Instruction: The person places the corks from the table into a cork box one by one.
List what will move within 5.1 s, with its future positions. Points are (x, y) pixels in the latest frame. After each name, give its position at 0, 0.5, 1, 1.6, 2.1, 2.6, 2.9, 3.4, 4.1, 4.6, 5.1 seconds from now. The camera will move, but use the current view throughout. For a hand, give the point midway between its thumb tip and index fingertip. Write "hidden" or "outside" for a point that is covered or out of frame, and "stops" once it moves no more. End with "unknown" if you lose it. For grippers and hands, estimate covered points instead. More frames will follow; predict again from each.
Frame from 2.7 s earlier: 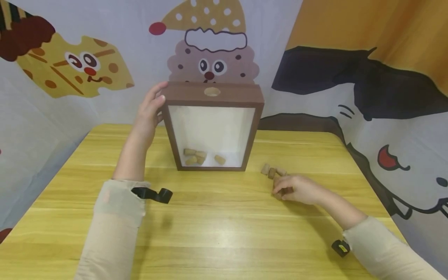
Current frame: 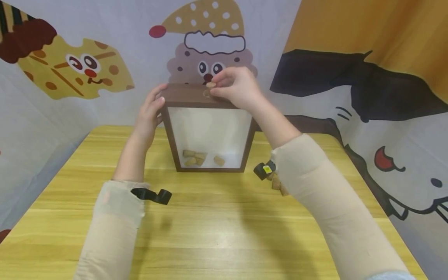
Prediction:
short tan cork: (211, 86) (221, 157) stops
tan cork: (284, 191) (284, 191) (284, 191) (284, 191) (284, 188) (283, 187) (281, 182) (273, 166) (246, 114) (225, 85) (213, 84)
right hand: (213, 86) (228, 90) (266, 147) (285, 180) (285, 189) (283, 187) (283, 180) (275, 166) (249, 113) (227, 84) (214, 83)

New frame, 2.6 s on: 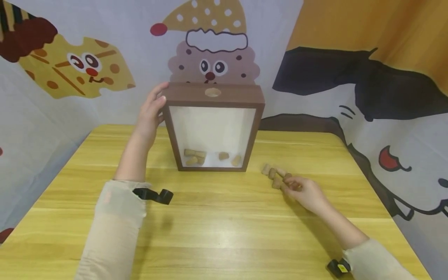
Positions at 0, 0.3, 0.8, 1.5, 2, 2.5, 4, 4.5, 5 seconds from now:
tan cork: (286, 187) (284, 182) (276, 166) (248, 112) (227, 83) (214, 83) (229, 154) stops
right hand: (286, 186) (286, 180) (278, 166) (252, 111) (229, 82) (216, 82) (289, 155) (297, 171) (291, 177)

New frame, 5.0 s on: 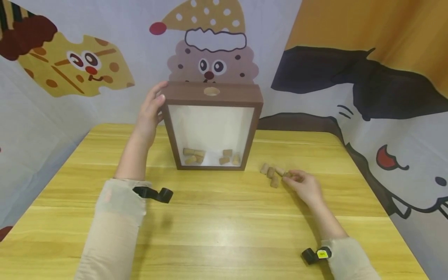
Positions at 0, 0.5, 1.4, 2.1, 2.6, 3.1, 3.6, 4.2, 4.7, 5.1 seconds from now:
tan cork: (286, 177) (288, 177) (277, 135) (236, 88) (214, 80) (211, 83) (214, 158) stops
right hand: (289, 175) (291, 173) (278, 135) (237, 88) (214, 79) (211, 84) (219, 84) (256, 140) (277, 167) (277, 176)

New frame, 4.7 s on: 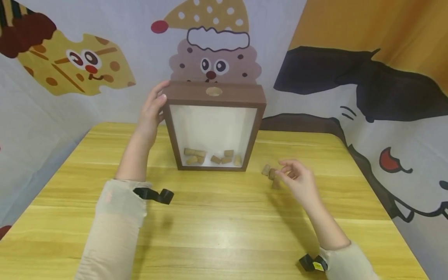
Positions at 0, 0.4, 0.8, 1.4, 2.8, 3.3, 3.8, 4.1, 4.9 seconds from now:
tan cork: (276, 183) (276, 183) (277, 182) (279, 177) (242, 92) (216, 80) (213, 84) (201, 147) hidden
right hand: (280, 168) (279, 178) (278, 181) (281, 175) (243, 91) (217, 79) (215, 84) (218, 83) (265, 133)

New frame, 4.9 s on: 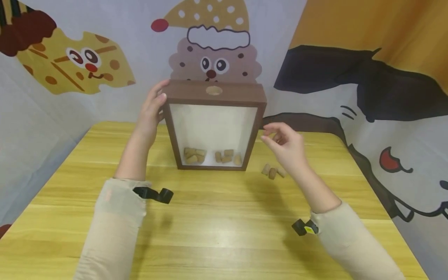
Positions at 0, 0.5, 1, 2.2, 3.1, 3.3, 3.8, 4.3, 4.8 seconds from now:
pale tapered cork: (281, 173) (281, 173) (281, 173) (283, 162) (273, 132) (265, 120) (243, 88) (226, 82) (218, 82)
right hand: (265, 132) (280, 155) (283, 166) (282, 160) (276, 132) (269, 120) (248, 87) (228, 79) (220, 80)

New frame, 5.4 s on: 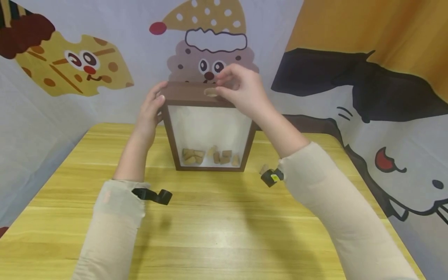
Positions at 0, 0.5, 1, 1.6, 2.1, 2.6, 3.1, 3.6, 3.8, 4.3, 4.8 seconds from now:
brown cork: (270, 173) (270, 173) (270, 173) (270, 173) (272, 172) (271, 174) (271, 169) (267, 152) (262, 143) (241, 104) (220, 82)
right hand: (219, 84) (250, 126) (270, 157) (275, 170) (273, 171) (273, 174) (272, 170) (269, 152) (265, 142) (244, 102) (221, 81)

